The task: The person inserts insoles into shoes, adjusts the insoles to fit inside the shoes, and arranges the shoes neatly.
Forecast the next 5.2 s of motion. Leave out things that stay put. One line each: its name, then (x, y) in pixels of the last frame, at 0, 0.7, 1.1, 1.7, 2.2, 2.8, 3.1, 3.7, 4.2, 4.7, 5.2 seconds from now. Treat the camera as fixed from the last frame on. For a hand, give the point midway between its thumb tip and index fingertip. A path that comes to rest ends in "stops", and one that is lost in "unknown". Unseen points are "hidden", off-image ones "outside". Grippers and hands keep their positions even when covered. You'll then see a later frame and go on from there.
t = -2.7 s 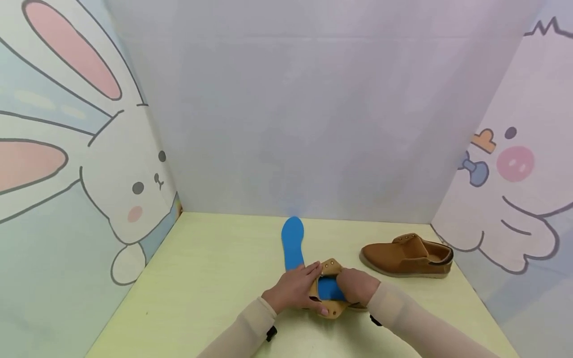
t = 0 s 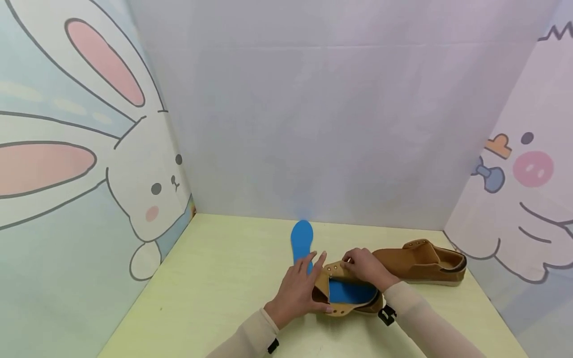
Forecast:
left hand: (330, 286) (335, 295) (336, 297) (334, 287) (334, 292) (332, 293) (331, 293) (332, 292) (332, 294) (315, 288) (295, 284)
right hand: (344, 269) (345, 269) (346, 270) (340, 285) (351, 285) (351, 285) (351, 287) (350, 286) (346, 296) (351, 300) (351, 299)

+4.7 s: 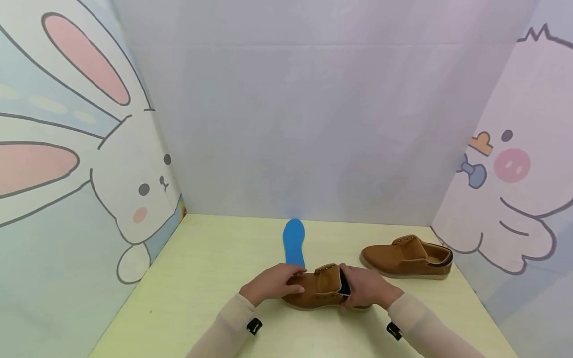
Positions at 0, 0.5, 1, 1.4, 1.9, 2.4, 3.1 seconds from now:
brown leather shoe: (326, 288) (323, 289) (323, 289) (328, 272) (346, 227) (367, 210) (383, 219)
left hand: (306, 286) (287, 283) (275, 278) (269, 274) (271, 278) stops
right hand: (342, 296) (342, 295) (344, 293) (351, 276) (367, 234) (388, 211) (401, 216)

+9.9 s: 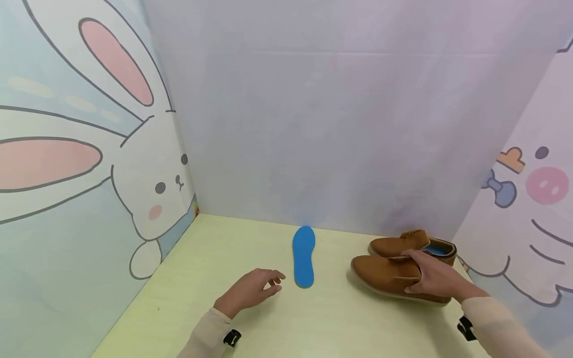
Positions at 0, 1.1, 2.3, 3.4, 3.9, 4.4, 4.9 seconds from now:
brown leather shoe: (400, 277) (340, 299) stops
left hand: (282, 289) (283, 288) (346, 303) (324, 302) (310, 305) (307, 306) (331, 309)
right hand: (406, 276) (347, 298) (358, 297) stops

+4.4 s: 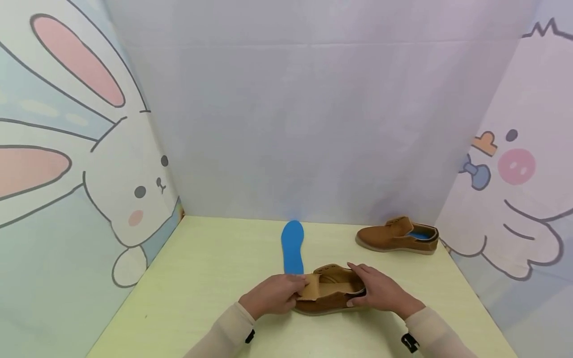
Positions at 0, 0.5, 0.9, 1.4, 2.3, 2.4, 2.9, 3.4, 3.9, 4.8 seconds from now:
left hand: (297, 300) (321, 301) (322, 300) (321, 305) (328, 295) stops
right hand: (350, 288) (349, 288) (349, 287) (347, 288) (340, 275) (339, 273) (337, 268) (336, 271) (336, 274) (302, 257)

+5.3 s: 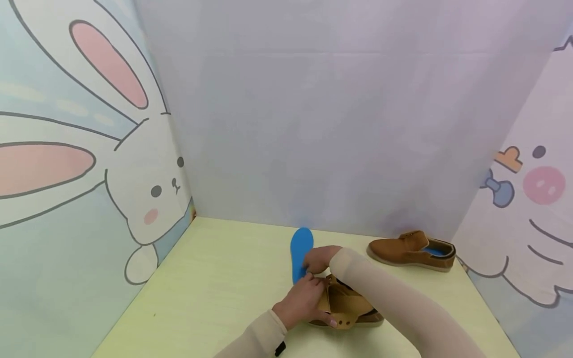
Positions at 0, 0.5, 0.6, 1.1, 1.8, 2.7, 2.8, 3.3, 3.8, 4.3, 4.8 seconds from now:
blue insole: (300, 257) (301, 256) (301, 256) (301, 256) (313, 253) (314, 254) (314, 254) (312, 253) (316, 254) (315, 257) (321, 252)
right hand: (306, 275) (317, 271) (310, 271) (307, 276) (328, 268) (339, 265) (336, 265) (326, 270) (327, 266) (325, 264) (328, 257)

